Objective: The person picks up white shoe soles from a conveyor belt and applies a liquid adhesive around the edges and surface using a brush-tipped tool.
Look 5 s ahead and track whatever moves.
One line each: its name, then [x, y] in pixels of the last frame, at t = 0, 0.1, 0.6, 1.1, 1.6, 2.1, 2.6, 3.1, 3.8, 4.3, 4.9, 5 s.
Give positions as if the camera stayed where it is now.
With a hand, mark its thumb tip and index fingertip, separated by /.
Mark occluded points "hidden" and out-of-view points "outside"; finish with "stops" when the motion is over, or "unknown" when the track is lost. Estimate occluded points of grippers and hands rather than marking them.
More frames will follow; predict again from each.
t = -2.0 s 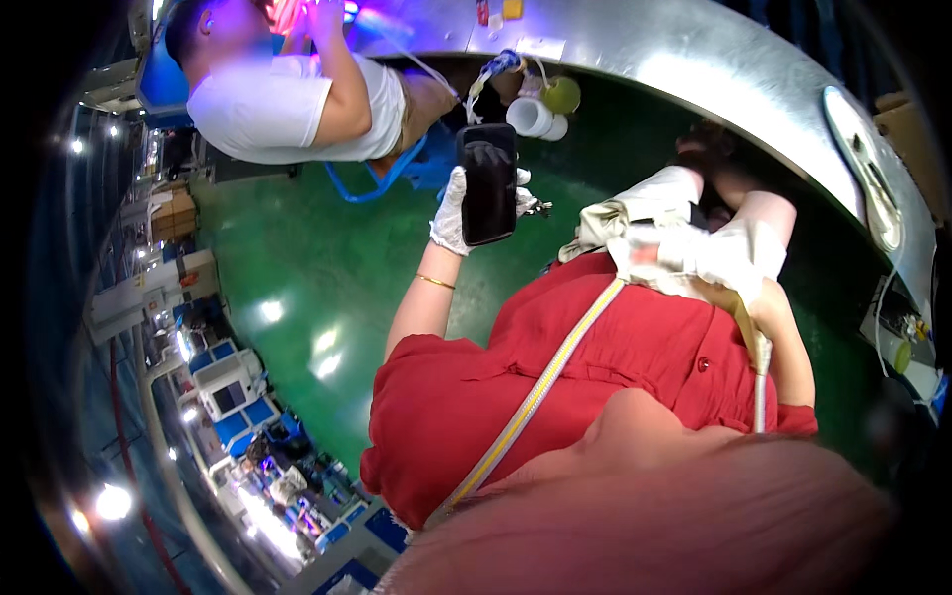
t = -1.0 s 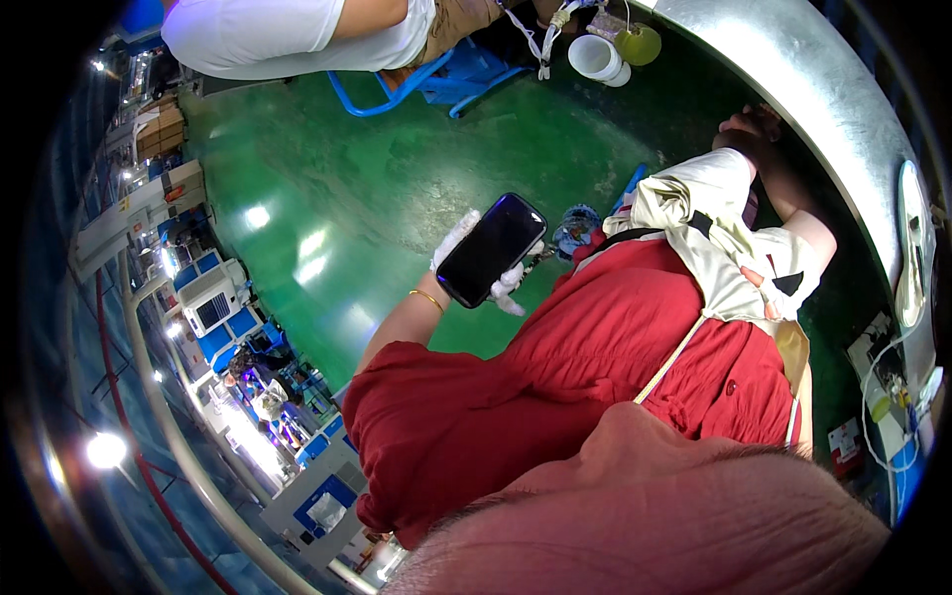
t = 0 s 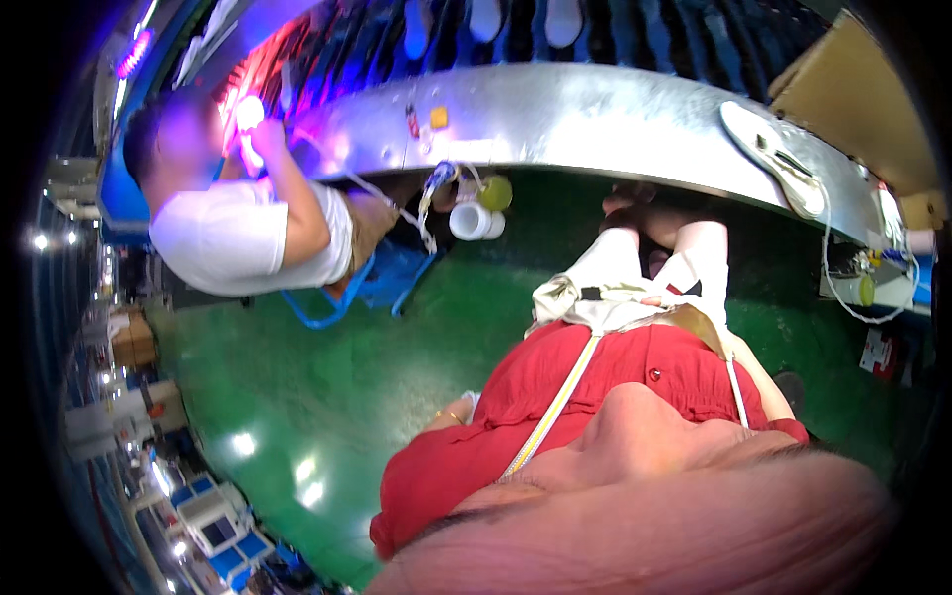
black glue brush with hose: [790, 162] [790, 162] [790, 162] [790, 162] [790, 162] [773, 158] [776, 138] [757, 176] [733, 174] [715, 207] [699, 241] [702, 236]
white shoe sole: hidden hidden outside outside outside outside [591, 145] [607, 195] [666, 207] [651, 202] [631, 198] [630, 201]
left hand: [551, 304]/[546, 298] [579, 280]/[577, 272] [524, 324]/[518, 318] outside outside unknown
right hand: [641, 327]/[627, 306] [647, 329]/[634, 309] [684, 283]/[678, 266] [805, 183]/[801, 176] [790, 160]/[776, 156] [760, 152]/[763, 150] [764, 138]/[769, 131] [729, 170]/[734, 161] [694, 158]/[706, 155] [680, 195]/[689, 180] [669, 238]/[674, 223] [669, 231]/[672, 221]

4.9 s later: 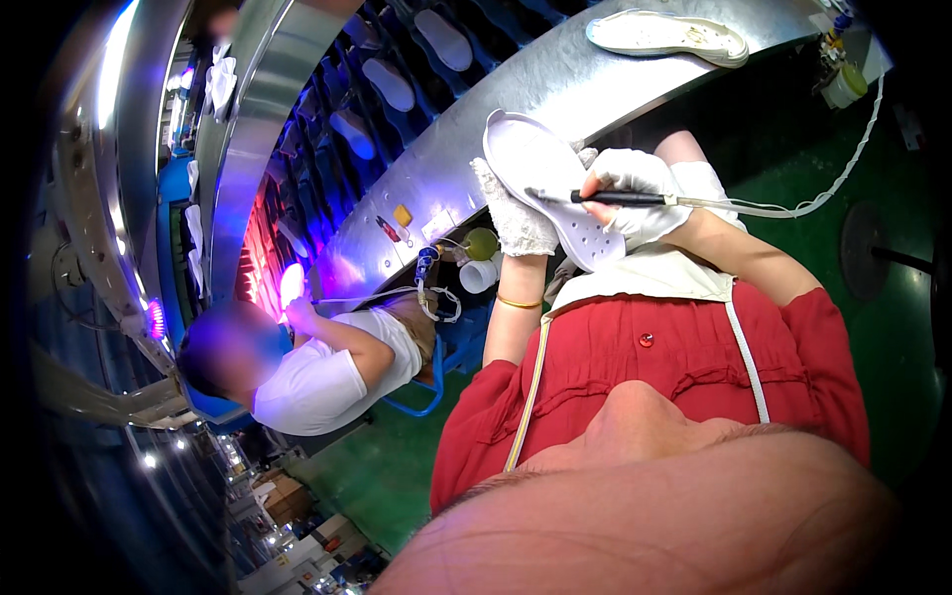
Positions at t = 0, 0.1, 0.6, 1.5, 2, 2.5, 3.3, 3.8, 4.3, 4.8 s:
black glue brush with hose: [614, 198] [621, 186] [634, 156] [607, 127] [601, 123] [604, 121] [601, 69] [616, 63] [627, 78] [613, 104]
white shoe sole: [553, 190] [556, 193] [542, 146] [471, 99] [512, 78] [550, 90] [543, 101] [457, 115] [537, 140] [569, 136]
left hand: [472, 167]/[519, 132] [471, 169]/[521, 136] [489, 159]/[545, 121] [424, 142]/[492, 67] [455, 98]/[534, 60] [523, 59]/[554, 70] [522, 67]/[549, 73] [508, 107]/[469, 73] [485, 137]/[529, 101] [512, 126]/[547, 97]
right hand: [595, 209]/[589, 194] [594, 200]/[593, 188] [605, 167]/[607, 160] [583, 152]/[586, 142] [591, 151]/[588, 144] [595, 151]/[589, 142] [594, 108]/[584, 95] [593, 91]/[590, 75] [590, 88]/[597, 82] [579, 122]/[578, 103]

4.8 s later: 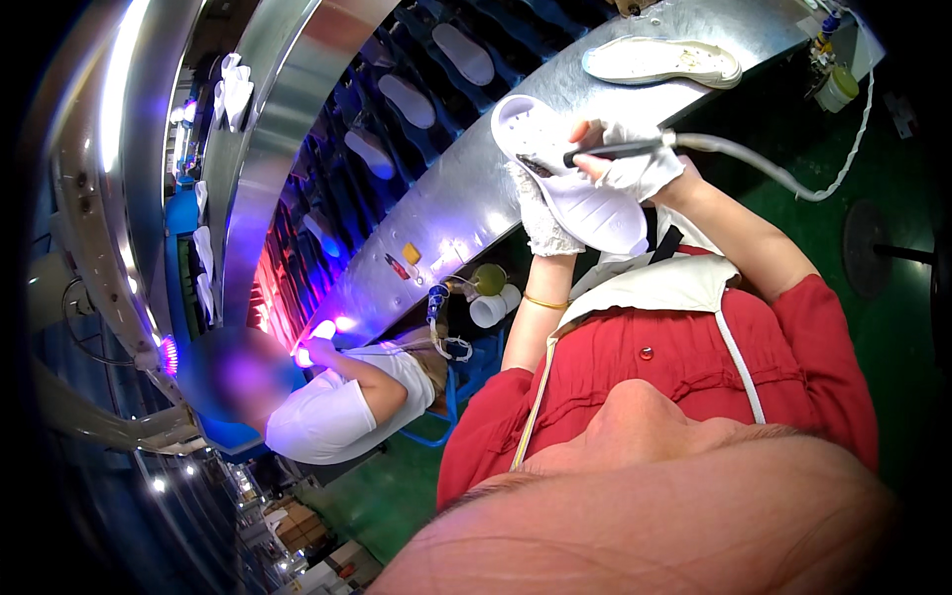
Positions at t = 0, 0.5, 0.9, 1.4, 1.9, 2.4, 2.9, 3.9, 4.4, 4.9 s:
black glue brush with hose: [607, 150] [602, 189] [607, 184] [601, 181] [606, 162] [612, 182] [594, 182] [601, 137] [633, 105] [603, 127]
white shoe sole: [567, 176] [535, 159] [520, 152] [498, 137] [495, 122] [486, 121] [507, 111] [559, 152] [567, 131] [532, 131]
left hand: [512, 167]/[544, 136] [483, 158]/[509, 124] [456, 149]/[491, 113] [499, 158]/[507, 132] [455, 162]/[492, 112] [438, 153]/[489, 103] [448, 125]/[503, 96] [536, 116]/[547, 112] [523, 111]/[561, 121] [497, 149]/[526, 121]
right hand: [576, 163]/[574, 145] [579, 200]/[574, 185] [581, 195]/[578, 188] [572, 198]/[570, 192] [576, 180]/[575, 174] [585, 204]/[582, 198] [579, 196]/[569, 188] [600, 169]/[591, 159] [621, 140]/[613, 133] [559, 146]/[559, 145]

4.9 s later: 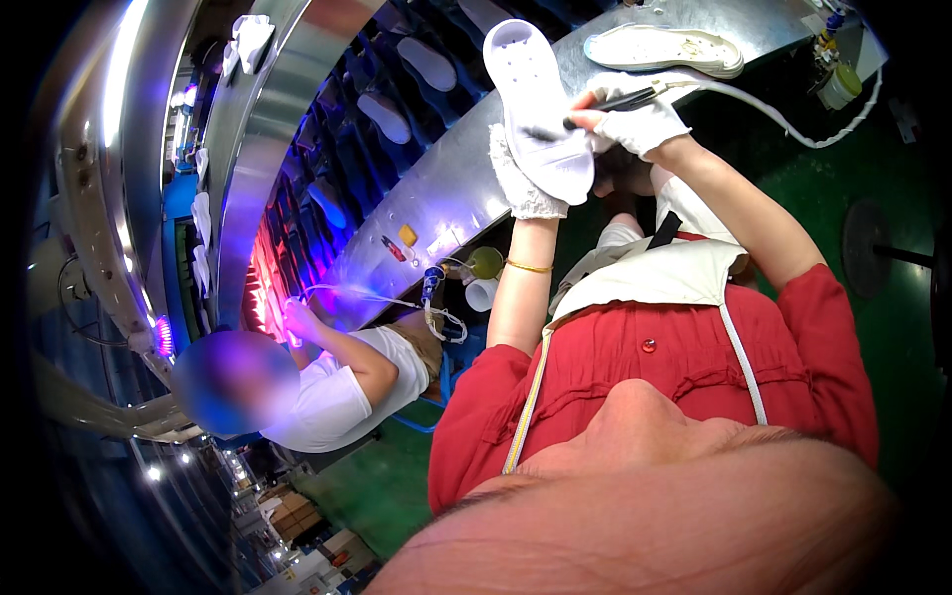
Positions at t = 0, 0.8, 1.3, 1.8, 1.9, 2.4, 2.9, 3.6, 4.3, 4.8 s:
black glue brush with hose: [610, 107] [597, 64] [604, 103] [606, 82] [619, 98] [609, 147] [614, 162] [708, 84] [689, 82] [688, 68]
white shoe sole: [537, 112] [552, 132] [553, 137] [549, 139] [545, 140] [512, 135] [476, 114] [244, 13] hidden hidden
left hand: [501, 129]/[531, 102] [503, 151]/[552, 114] [501, 157]/[553, 121] [504, 158]/[559, 127] [499, 160]/[548, 128] [470, 157]/[502, 117] [435, 154]/[473, 108] outside [233, 87]/[224, 91] [322, 128]/[359, 152]
right hand: [566, 125]/[566, 125] [569, 78]/[568, 65] [581, 110]/[576, 97] [595, 83]/[582, 78] [605, 98]/[592, 97] [612, 153]/[590, 152] [611, 179]/[588, 177] [681, 90]/[682, 78] [667, 88]/[666, 74] [654, 75]/[650, 62]

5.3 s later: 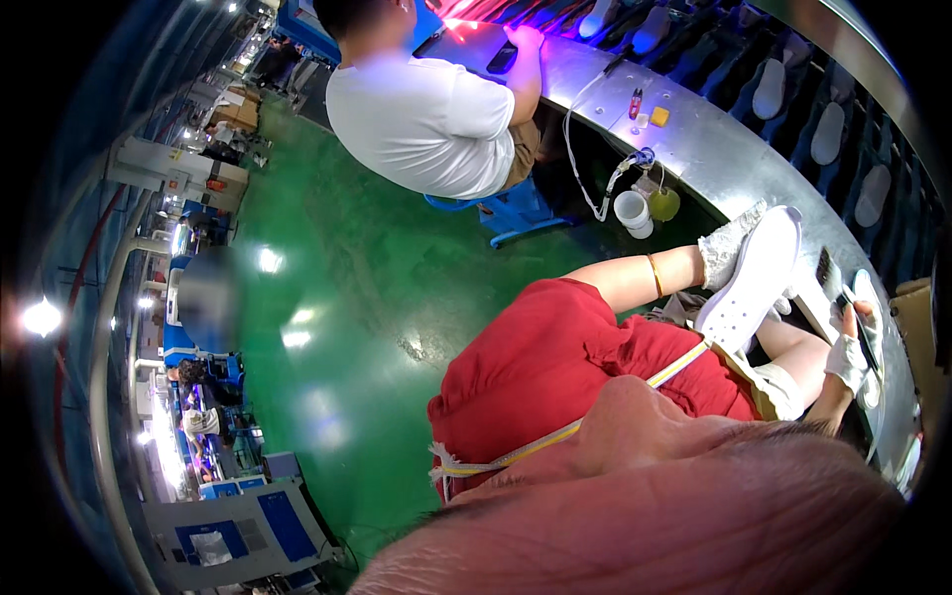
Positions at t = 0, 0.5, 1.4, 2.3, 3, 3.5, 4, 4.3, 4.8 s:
black glue brush with hose: [858, 324] [862, 314] [825, 357] [826, 330] [847, 323] [845, 319] [858, 324] [864, 328] [849, 340]
white shoe sole: [751, 280] [810, 313] [796, 306] [826, 203] [851, 243] [834, 240] [842, 223] [813, 226] [814, 300]
left hand: [766, 202]/[798, 241] [822, 247]/[846, 270] [812, 235]/[827, 280] [801, 172]/[853, 217] [849, 202]/[858, 247] [857, 214]/[854, 245] [852, 189]/[853, 215] [819, 168]/[840, 222] [828, 254]/[838, 265]
right hand: [850, 307]/[856, 302] [850, 289]/[858, 288] [811, 339]/[816, 335] [818, 312]/[820, 311] [827, 318]/[831, 310] [831, 314]/[835, 307] [838, 318]/[845, 310] [850, 309]/[857, 305] [848, 314]/[860, 310]

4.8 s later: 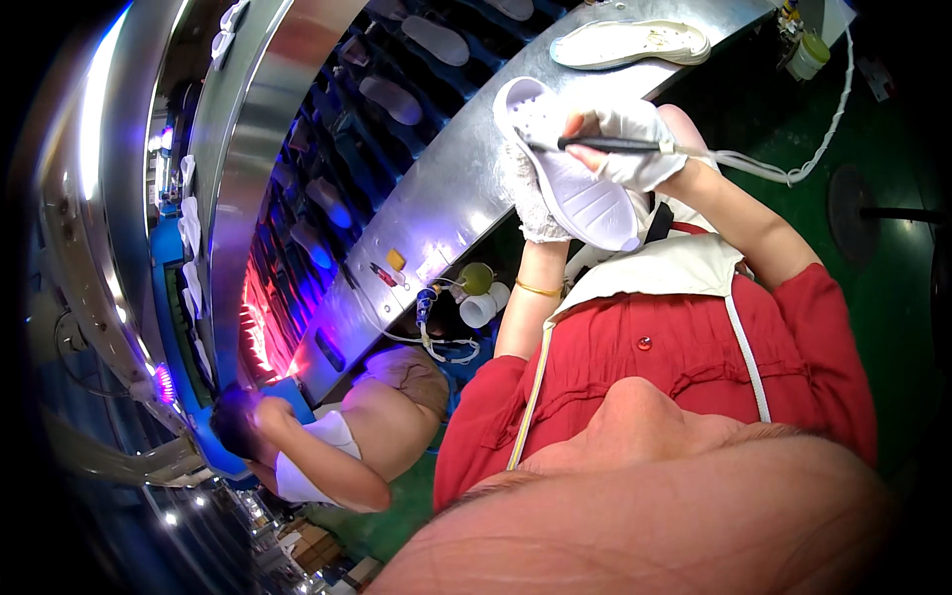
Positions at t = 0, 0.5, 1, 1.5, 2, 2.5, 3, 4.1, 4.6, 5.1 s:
black glue brush with hose: [605, 144] [597, 164] [603, 178] [602, 175] [604, 160] [603, 158] [597, 174] [583, 149] [609, 127] [631, 93]
white shoe sole: [568, 167] [534, 153] [512, 148] [498, 120] [484, 112] [485, 109] [473, 107] [561, 117] [556, 142] [558, 130]
left hand: [516, 146]/[534, 121] [475, 150]/[507, 116] [456, 144]/[492, 108] [456, 162]/[498, 112] [439, 164]/[472, 108] [445, 148]/[488, 102] [423, 146]/[472, 92] [508, 98]/[536, 99] [527, 108]/[540, 103] [518, 110]/[567, 121]
right hand: [574, 146]/[570, 124] [577, 182]/[566, 163] [578, 199]/[573, 184] [572, 188]/[569, 179] [573, 177]/[570, 171] [572, 185]/[568, 177] [571, 189]/[568, 184] [572, 171]/[564, 168] [605, 151]/[592, 154] [616, 138]/[609, 126]

